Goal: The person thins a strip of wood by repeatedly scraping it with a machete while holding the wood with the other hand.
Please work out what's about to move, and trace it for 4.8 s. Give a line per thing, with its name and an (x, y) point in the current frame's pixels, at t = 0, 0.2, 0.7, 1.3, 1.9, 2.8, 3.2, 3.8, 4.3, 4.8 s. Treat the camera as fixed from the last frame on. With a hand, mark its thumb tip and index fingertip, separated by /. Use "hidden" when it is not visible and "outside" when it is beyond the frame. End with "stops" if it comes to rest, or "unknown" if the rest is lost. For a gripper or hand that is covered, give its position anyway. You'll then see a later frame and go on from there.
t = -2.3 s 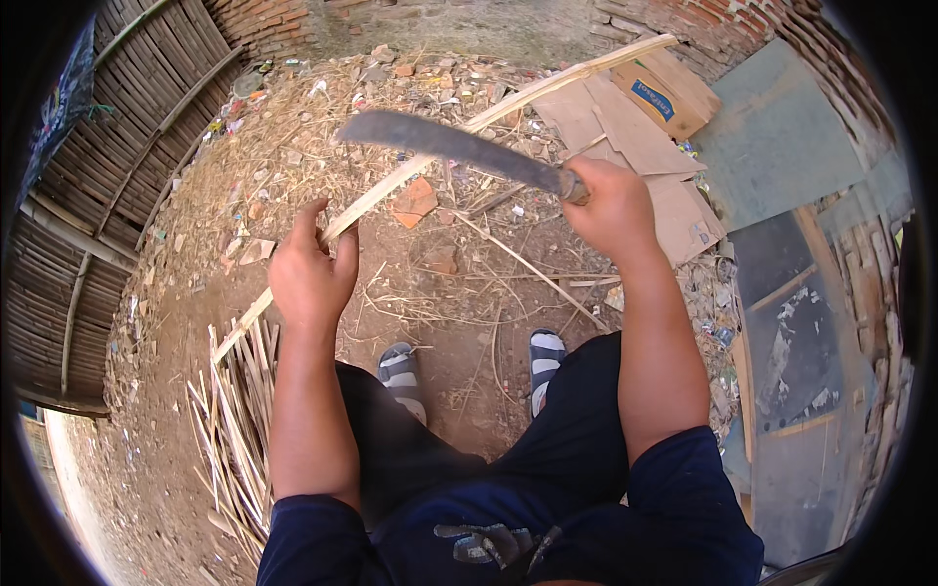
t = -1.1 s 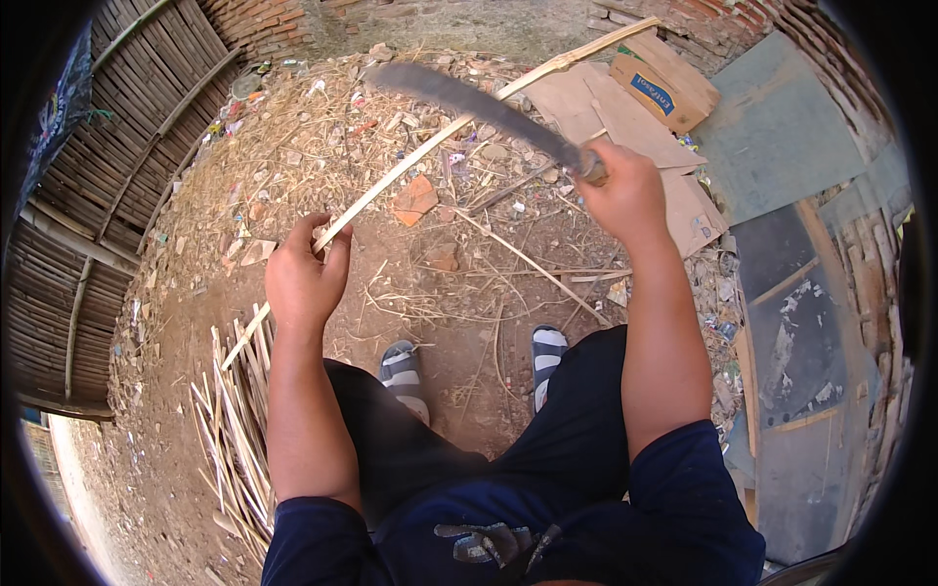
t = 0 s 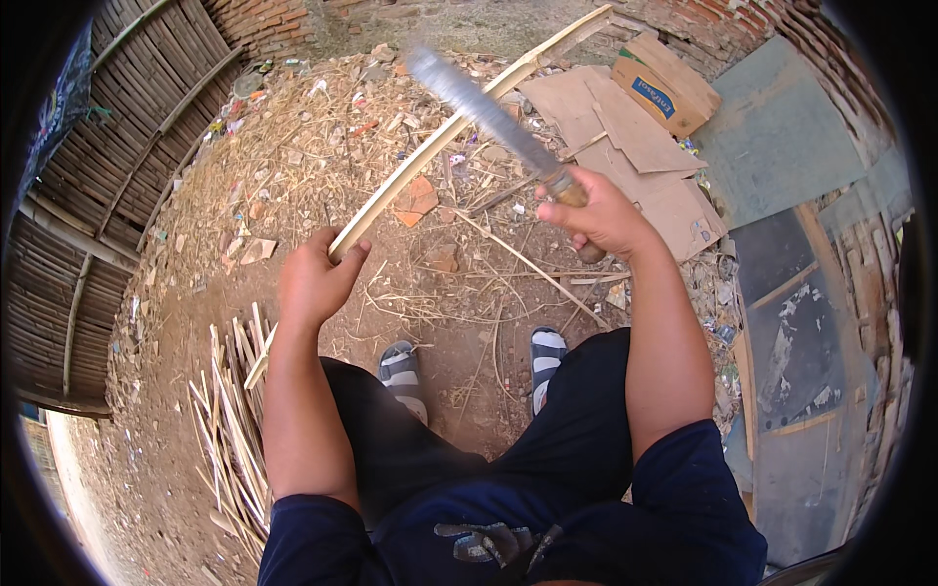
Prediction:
machete with wooden handle: (516, 139) (515, 132) (477, 161) (444, 173) (469, 171) (529, 119) (567, 98) (487, 161) (412, 211) (406, 215)
long pale wood strip: (427, 152) (428, 145) (415, 157) (432, 157) (409, 180) (409, 158) (412, 153) (435, 153) (427, 175) (423, 172)
left hand: (365, 244)/(343, 242) (364, 246)/(344, 244) (361, 242)/(340, 238) (361, 235)/(337, 231) (340, 239)/(316, 231) (333, 246)/(310, 235) (337, 251)/(314, 242) (382, 232)/(355, 221) (391, 236)/(351, 214) (390, 234)/(342, 207)
right hand: (539, 208)/(542, 191) (543, 210)/(546, 190) (529, 224)/(536, 199) (519, 203)/(531, 168) (531, 208)/(551, 184) (580, 178)/(591, 162) (600, 161)/(614, 149) (512, 215)/(527, 195) (454, 279)/(459, 268) (451, 287)/(450, 279)

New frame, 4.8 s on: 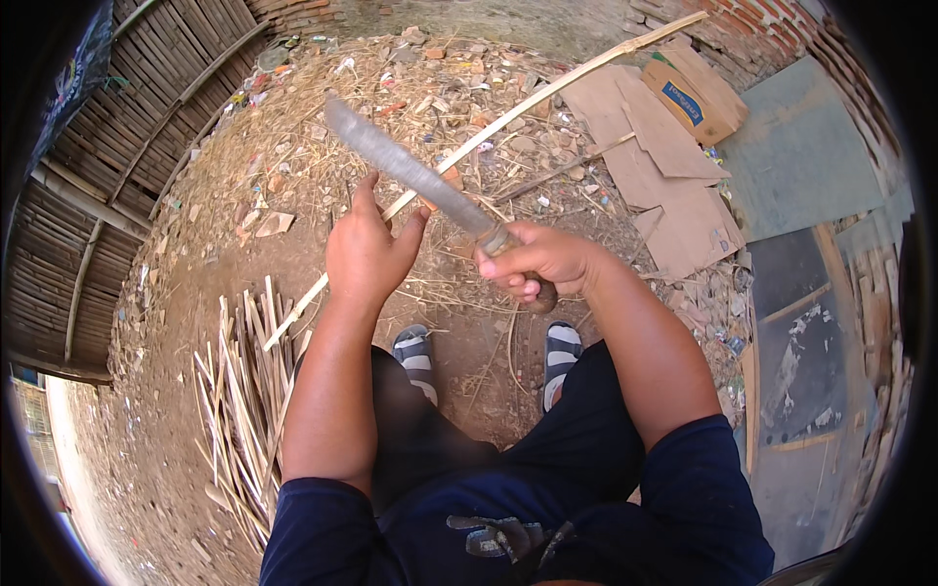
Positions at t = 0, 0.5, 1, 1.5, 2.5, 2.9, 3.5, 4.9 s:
machete with wooden handle: (441, 195) (464, 170) (482, 158) (478, 169) (574, 103) (621, 101) (522, 129) (453, 168)
long pale wood strip: (459, 154) (463, 143) (442, 169) (426, 171) (449, 140) (447, 136) (457, 132) (455, 141)
left hand: (421, 214)/(372, 182) (410, 210)/(356, 175) (405, 210)/(356, 173) (390, 206)/(346, 174) (384, 214)/(353, 205) (372, 202)/(340, 191) (372, 202)/(341, 192) (394, 216)/(361, 202)
right hand: (483, 272)/(481, 264) (500, 254)/(506, 249) (562, 217)/(574, 195) (571, 217)/(573, 193) (609, 176)/(624, 166) (608, 181)/(609, 182) (559, 236)/(553, 228) (511, 252)/(516, 225)

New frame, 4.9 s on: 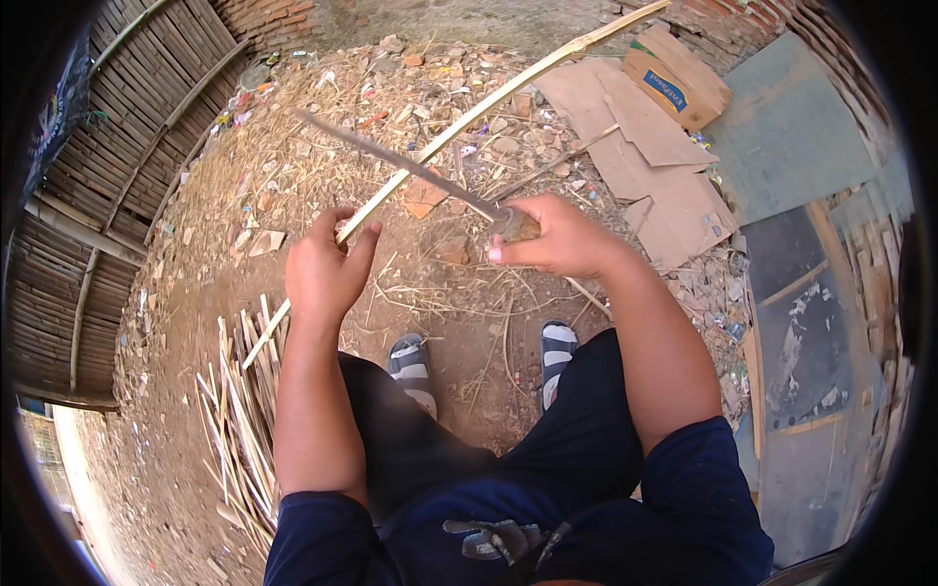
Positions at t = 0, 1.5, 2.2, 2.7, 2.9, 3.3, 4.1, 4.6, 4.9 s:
machete with wooden handle: (429, 177) (648, 84) (714, 97) (661, 84) (500, 123) (546, 105) (550, 116) (507, 132) (557, 113)
long pale wood strip: (431, 149) (531, 199) (533, 178) (501, 133) (485, 127) (491, 121) (507, 125) (514, 114) (506, 120)
left hand: (375, 229)/(343, 218) (361, 314)/(333, 239) (344, 255)/(334, 233) (376, 245)/(364, 243) (395, 245)/(384, 250) (416, 263)/(401, 249) (429, 272)/(414, 249) stops
right hand: (491, 258)/(497, 230) (611, 135)/(611, 131) (676, 125)/(667, 124) (624, 136)/(631, 132) (554, 187)/(567, 164) (559, 199)/(567, 196) (564, 210)/(563, 205) (545, 224)/(547, 221) (571, 205)/(571, 202)

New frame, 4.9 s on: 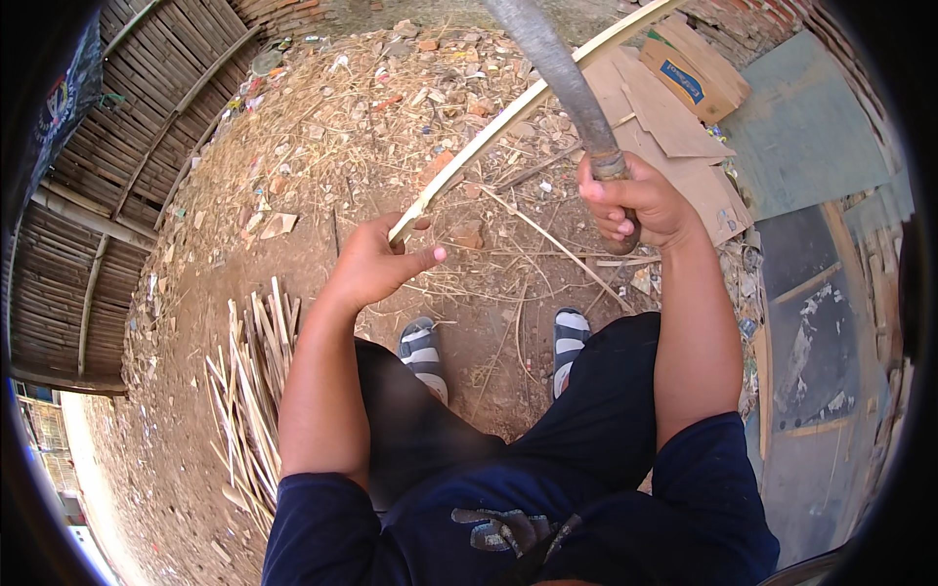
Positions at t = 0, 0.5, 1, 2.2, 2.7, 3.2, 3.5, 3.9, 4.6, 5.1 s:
machete with wooden handle: (575, 95) (571, 99) (552, 91) (489, 126) (485, 128) (469, 133) (465, 155) (454, 171) (434, 177) (435, 178)
long pale wood strip: (522, 103) (519, 99) (518, 100) (481, 92) (482, 93) (469, 98) (465, 100) (461, 98) (468, 103) (468, 100)
right hand: (588, 189)/(587, 186) (584, 189)/(582, 186) (594, 151)/(608, 141) (537, 174)/(549, 178) (541, 186)/(552, 188) (532, 197)/(546, 184) (529, 209)/(545, 193) (526, 219)/(538, 200) (512, 212)/(533, 166) (522, 210)/(538, 182)

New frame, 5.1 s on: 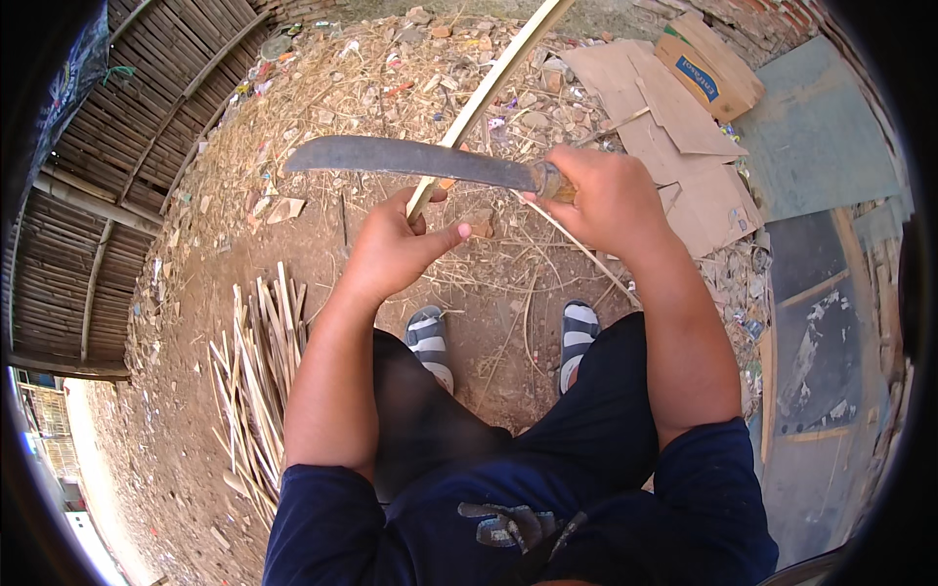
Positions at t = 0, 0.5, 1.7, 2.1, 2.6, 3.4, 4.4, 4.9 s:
machete with wooden handle: (451, 164) (439, 177) (497, 113) (504, 101) (507, 108) (533, 93) (527, 110) (479, 166)
long pale wood strip: (488, 86) (497, 89) (509, 90) (515, 83) (516, 85) (548, 87) (569, 91) (574, 93)
left hand: (463, 232)/(438, 204) (477, 235)/(447, 207) (461, 230)/(432, 201) (461, 230)/(432, 201) (455, 230)/(425, 202) (443, 234)/(415, 204) (419, 209)/(411, 209) (423, 209)/(416, 208)
right hand: (540, 200)/(558, 172) (540, 205)/(543, 172) (577, 164)/(590, 148) (580, 164)/(590, 142) (584, 164)/(596, 143) (592, 153)/(609, 141) (607, 158)/(619, 141) (573, 174)/(580, 157)

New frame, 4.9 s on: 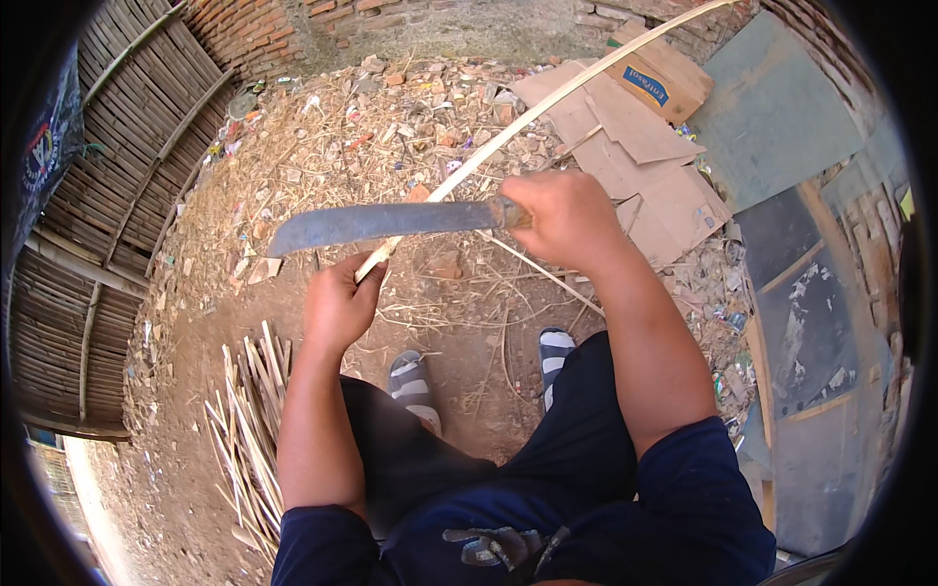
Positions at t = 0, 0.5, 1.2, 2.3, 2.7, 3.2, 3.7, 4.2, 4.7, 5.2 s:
machete with wooden handle: (425, 217) (431, 202) (486, 121) (494, 136) (523, 112) (497, 141) (488, 142) (525, 113) (550, 102) (528, 105)
left hand: (381, 263)/(376, 262) (396, 268)/(394, 271) (376, 261)/(371, 259) (342, 263)/(340, 249) (335, 263)/(332, 252) (314, 260)/(315, 242) (315, 263)/(315, 245) (323, 263)/(324, 249) (327, 265)/(323, 250) (334, 268)/(331, 263)
right hand: (514, 211)/(519, 194) (523, 209)/(529, 189) (548, 187)/(559, 169) (563, 180)/(573, 165) (574, 169)/(592, 159) (568, 178)/(585, 164) (559, 186)/(574, 170) (572, 176)/(586, 161) (581, 169)/(596, 159) (575, 172)/(587, 161)

